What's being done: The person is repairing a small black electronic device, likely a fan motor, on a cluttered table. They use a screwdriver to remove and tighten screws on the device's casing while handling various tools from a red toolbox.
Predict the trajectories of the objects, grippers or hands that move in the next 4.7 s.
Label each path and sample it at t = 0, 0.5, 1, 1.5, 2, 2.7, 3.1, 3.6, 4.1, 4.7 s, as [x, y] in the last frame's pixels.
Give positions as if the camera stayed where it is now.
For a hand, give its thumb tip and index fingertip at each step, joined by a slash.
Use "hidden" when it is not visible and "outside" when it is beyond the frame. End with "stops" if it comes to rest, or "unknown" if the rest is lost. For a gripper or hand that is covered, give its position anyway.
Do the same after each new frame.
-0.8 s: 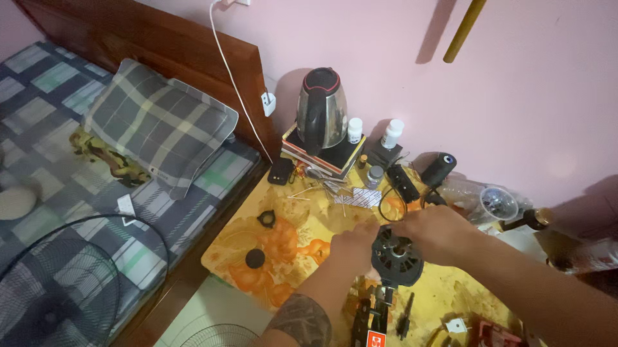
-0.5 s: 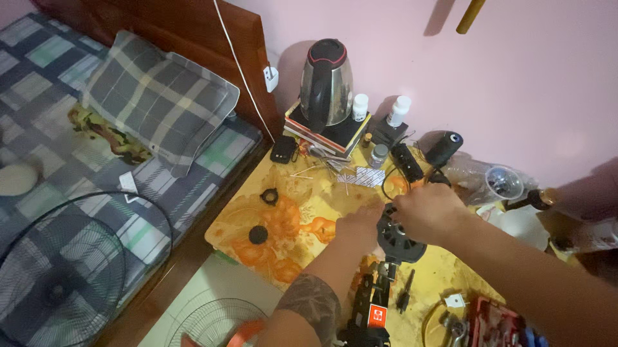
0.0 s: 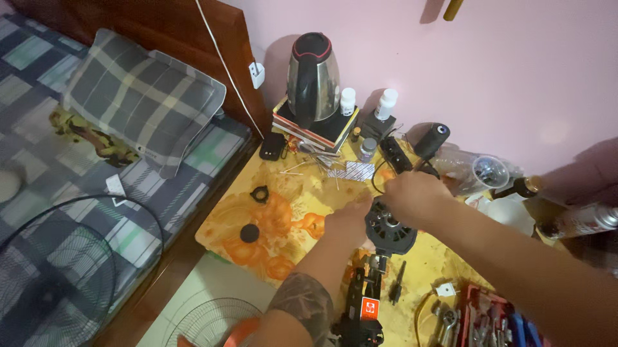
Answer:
right hand: [388, 203]/[401, 203] [398, 193]/[402, 190] [402, 193]/[403, 189] [400, 202]/[399, 197] [399, 201]/[413, 198] [402, 208]/[398, 208] [416, 199]/[416, 191] [397, 208]/[399, 196] [403, 210]/[399, 204] [398, 210]/[393, 204]

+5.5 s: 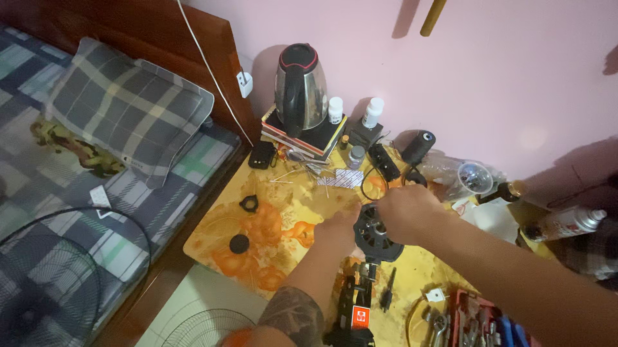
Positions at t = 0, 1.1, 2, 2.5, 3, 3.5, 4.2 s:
right hand: [398, 222]/[401, 220] [395, 220]/[397, 216] [398, 212]/[392, 207] [393, 222]/[395, 221] [396, 222]/[396, 220] [395, 223]/[395, 222] [393, 224]/[389, 220]

